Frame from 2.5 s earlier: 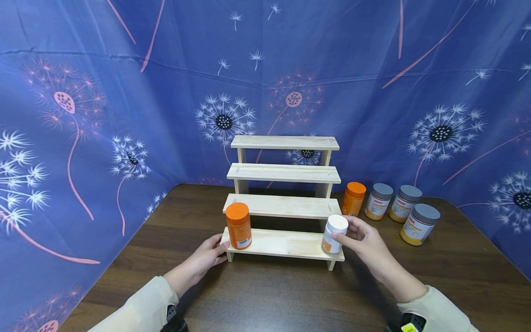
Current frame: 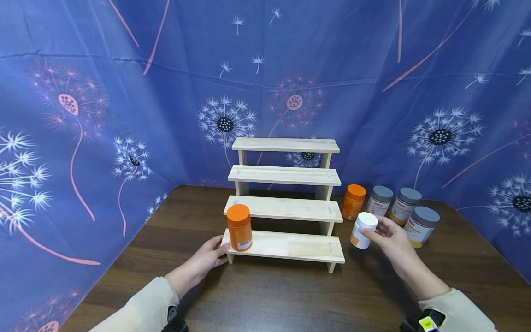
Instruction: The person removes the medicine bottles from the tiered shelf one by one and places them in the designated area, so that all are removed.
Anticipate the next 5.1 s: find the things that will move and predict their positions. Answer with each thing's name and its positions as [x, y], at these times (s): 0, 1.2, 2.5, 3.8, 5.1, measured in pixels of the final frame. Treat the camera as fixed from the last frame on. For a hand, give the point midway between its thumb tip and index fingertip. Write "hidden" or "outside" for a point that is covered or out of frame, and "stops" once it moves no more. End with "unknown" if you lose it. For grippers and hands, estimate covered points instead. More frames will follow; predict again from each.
small white medicine bottle: [363, 231] [385, 227] stops
right hand: [372, 223] [396, 222] [403, 209] [379, 207] [351, 209]

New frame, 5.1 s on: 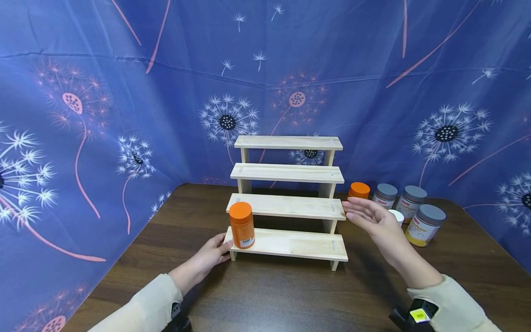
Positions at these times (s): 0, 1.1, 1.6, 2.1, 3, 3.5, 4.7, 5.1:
orange medicine bottle: [242, 225] [242, 225] [242, 225] [242, 225] [241, 225] [243, 226] [310, 196] [340, 192]
right hand: [354, 207] [313, 203] [283, 205] [256, 213] [242, 220] [243, 221] [316, 189] [346, 185]

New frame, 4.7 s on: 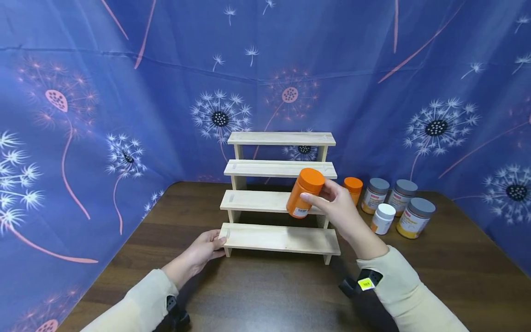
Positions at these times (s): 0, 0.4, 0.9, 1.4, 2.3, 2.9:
orange medicine bottle: [304, 193] [334, 188] [361, 190] [361, 200] [354, 213] [354, 213]
right hand: [310, 186] [340, 181] [368, 181] [368, 192] [364, 207] [364, 208]

